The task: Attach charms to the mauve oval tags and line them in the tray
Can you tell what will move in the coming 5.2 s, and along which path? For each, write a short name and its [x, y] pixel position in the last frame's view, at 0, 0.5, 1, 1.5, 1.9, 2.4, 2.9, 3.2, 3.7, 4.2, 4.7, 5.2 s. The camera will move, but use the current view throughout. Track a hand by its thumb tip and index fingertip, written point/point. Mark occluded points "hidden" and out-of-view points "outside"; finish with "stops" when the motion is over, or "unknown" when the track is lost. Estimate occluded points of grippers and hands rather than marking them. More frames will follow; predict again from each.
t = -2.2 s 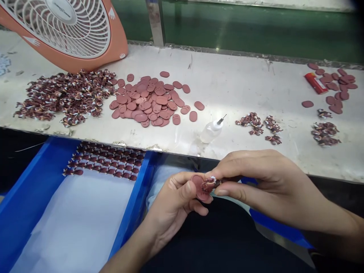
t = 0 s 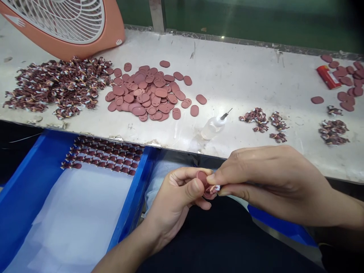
mauve oval tag: [203, 182] [211, 184] [211, 176] [213, 172] [217, 178] [208, 160] [204, 161] [197, 164] [181, 172] [160, 167] [122, 153] [77, 170]
small brown and white figure charm: [214, 189] [229, 203] [224, 187] [225, 183] [237, 200] [216, 163] [212, 163] [204, 166] [182, 173] [158, 170] [92, 166] [62, 176]
left hand: [205, 178]/[212, 184] [220, 191]/[224, 183] [213, 173]/[219, 183] [216, 166]/[221, 172] [225, 180]/[227, 176] [207, 153]/[212, 162] [202, 155]/[203, 163] [194, 157]/[199, 166] [178, 157]/[191, 172] [156, 156]/[182, 164] [140, 160]/[143, 163] [75, 172]/[74, 173]
right hand: [224, 193]/[212, 190] [238, 198]/[223, 194] [230, 187]/[220, 181] [231, 185]/[221, 179] [240, 192]/[228, 189] [218, 169]/[212, 165] [213, 167]/[204, 165] [208, 173]/[197, 166] [197, 179]/[187, 166] [180, 171]/[171, 164] [148, 165]/[140, 158] [173, 182]/[167, 182]

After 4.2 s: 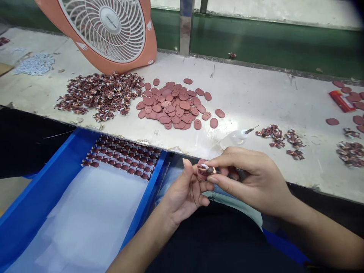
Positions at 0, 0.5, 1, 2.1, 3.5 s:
mauve oval tag: [202, 168] [172, 154] [94, 166] [96, 164] [114, 160]
small brown and white figure charm: [208, 170] [162, 162] [88, 171] [89, 167] [108, 157]
clear glue bottle with needle tip: [234, 140] [234, 140] [234, 140] [234, 140] [249, 152]
left hand: [189, 160]/[207, 170] [173, 163]/[171, 166] [97, 169]/[95, 171] [97, 164]/[91, 164] [224, 162]/[222, 172]
right hand: [211, 175]/[204, 168] [177, 167]/[173, 161] [196, 186]/[192, 185] [212, 178]/[206, 177] [223, 165]/[228, 158]

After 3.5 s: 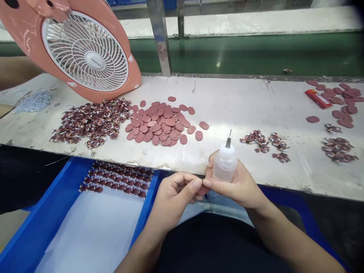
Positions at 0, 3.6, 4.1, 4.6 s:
clear glue bottle with needle tip: [225, 167] [267, 198] [238, 149] [223, 152]
mauve oval tag: [202, 190] [195, 189] [183, 181] [192, 188]
left hand: [203, 180]/[205, 188] [194, 193]/[197, 180] [180, 182]/[179, 171] unknown
right hand: [203, 182]/[210, 173] [264, 200]/[252, 182] [237, 155]/[230, 143] [284, 149]/[269, 142]

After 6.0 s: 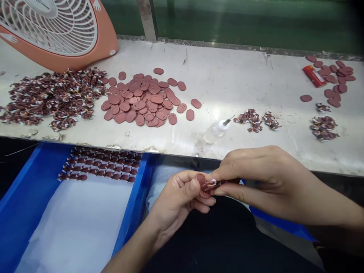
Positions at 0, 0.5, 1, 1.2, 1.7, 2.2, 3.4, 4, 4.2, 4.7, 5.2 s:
mauve oval tag: [202, 185] [200, 181] [197, 184] [196, 181] [197, 176] [196, 177] [177, 177] [154, 155] [136, 160] [84, 183] [89, 181]
small brown and white figure charm: [210, 184] [207, 186] [208, 196] [208, 193] [204, 183] [202, 183] [188, 177] [156, 164] [141, 165] [77, 190] [81, 186]
left hand: [199, 178]/[206, 191] [199, 177]/[203, 189] [196, 181]/[199, 196] [197, 177]/[199, 194] [201, 173]/[202, 184] [198, 175]/[198, 187] [168, 171]/[182, 184] [152, 168]/[151, 169] [132, 166]/[135, 168] [82, 184]/[79, 185] [88, 181]/[83, 182]
right hand: [220, 191]/[209, 187] [216, 189]/[209, 194] [216, 197]/[204, 197] [216, 196]/[206, 198] [210, 183]/[207, 195] [209, 184]/[209, 200] [188, 181]/[173, 174] [160, 168]/[153, 163] [148, 190]/[143, 188] [180, 186]/[173, 188] [180, 179]/[173, 184]

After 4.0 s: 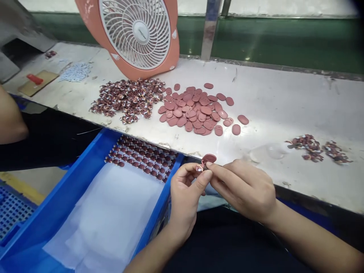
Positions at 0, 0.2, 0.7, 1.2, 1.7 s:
mauve oval tag: [209, 159] [188, 159] [123, 168] [125, 167] hidden
small brown and white figure charm: [200, 167] [182, 165] [117, 172] [119, 169] hidden
left hand: [209, 171]/[202, 171] [188, 164]/[184, 166] [122, 168]/[119, 169] [125, 167]/[121, 166] unknown
right hand: [212, 172]/[210, 166] [203, 189]/[200, 186] [225, 194]/[221, 195] [226, 188]/[221, 191] unknown

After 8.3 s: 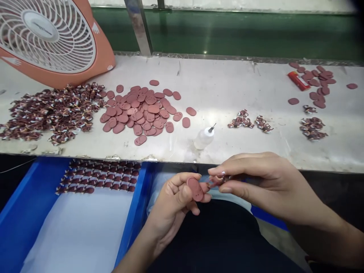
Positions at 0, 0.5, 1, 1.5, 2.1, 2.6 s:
mauve oval tag: [195, 190] [194, 190] [194, 189] [197, 184] [199, 180] [195, 179]
small brown and white figure charm: [218, 180] [202, 188] [200, 191] [202, 187] [204, 184] [199, 182]
left hand: [192, 185]/[199, 180] [192, 184]/[199, 191] [192, 183]/[199, 188] [194, 178]/[199, 183] [202, 173]/[202, 177] [195, 172]/[198, 178]
right hand: [220, 189]/[210, 179] [207, 198]/[199, 193] [207, 196]/[201, 201] [207, 191]/[200, 196] [211, 187]/[203, 187] [206, 184]/[204, 191]

